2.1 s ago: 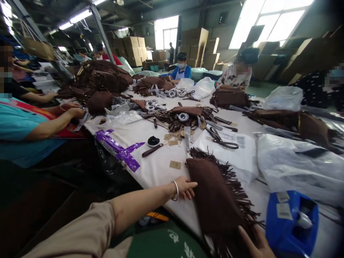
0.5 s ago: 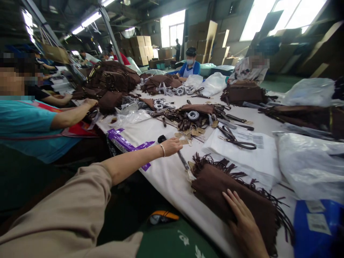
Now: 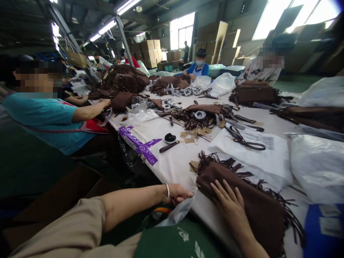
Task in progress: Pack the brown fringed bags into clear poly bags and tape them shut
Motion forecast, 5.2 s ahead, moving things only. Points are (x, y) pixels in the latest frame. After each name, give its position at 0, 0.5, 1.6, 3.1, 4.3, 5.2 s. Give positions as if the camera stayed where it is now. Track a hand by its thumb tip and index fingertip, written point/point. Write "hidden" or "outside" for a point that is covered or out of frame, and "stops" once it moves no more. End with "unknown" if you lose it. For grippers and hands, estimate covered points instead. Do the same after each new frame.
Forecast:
brown fringed bag: (242, 201) (243, 203) (241, 196) (238, 197) (238, 201) (240, 194)
left hand: (195, 196)/(185, 202) (213, 195)/(213, 206) (200, 170)/(206, 177) (201, 167)/(212, 174) (231, 230)/(252, 212) (229, 211)/(260, 217)
right hand: (218, 199)/(211, 185) (214, 210)/(209, 188) (228, 209)/(220, 192) (220, 208)/(209, 188) (278, 227)/(280, 213) (295, 242)/(269, 215)

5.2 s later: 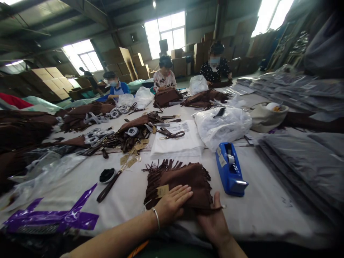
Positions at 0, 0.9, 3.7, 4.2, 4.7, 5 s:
brown fringed bag: (178, 186) (160, 186) hidden (157, 175) (153, 174) (139, 169)
left hand: (178, 208)/(193, 194) (182, 231)/(189, 230) (110, 176)/(110, 178) (172, 149)/(171, 146) (167, 145)/(167, 148) (169, 140)/(165, 144)
right hand: (215, 191)/(198, 186) (183, 198)/(181, 182) unknown

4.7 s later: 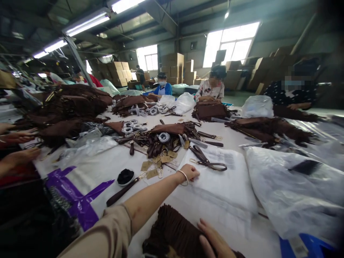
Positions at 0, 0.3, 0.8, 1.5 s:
brown fringed bag: (180, 235) (167, 221) stops
left hand: (200, 174)/(198, 176) (206, 171)/(199, 173) (212, 179)/(201, 178) (196, 178)/(189, 185)
right hand: (202, 238)/(198, 222) (204, 183)/(206, 177) (208, 180)/(207, 182) (205, 165)/(202, 162)

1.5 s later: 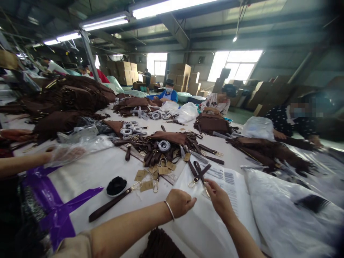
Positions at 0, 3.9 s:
brown fringed bag: (161, 247) outside
clear poly bag: (215, 204) outside
left hand: (196, 200)/(187, 207) outside

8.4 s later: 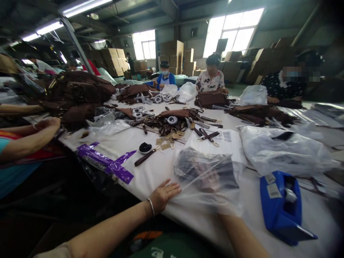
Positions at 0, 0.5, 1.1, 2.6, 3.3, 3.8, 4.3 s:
brown fringed bag: (212, 185) (213, 194) (208, 193) (209, 194) (209, 197) (207, 195) (204, 190)
clear poly bag: (205, 179) (214, 206) (206, 202) (208, 197) (209, 200) (207, 197) (204, 193)
piece of clear tape: hidden hidden hidden hidden (308, 232) (250, 206) (213, 190)
left hand: (168, 195)/(181, 190) (160, 212)/(184, 208) (165, 209)/(176, 205) (200, 190)/(197, 191) stops

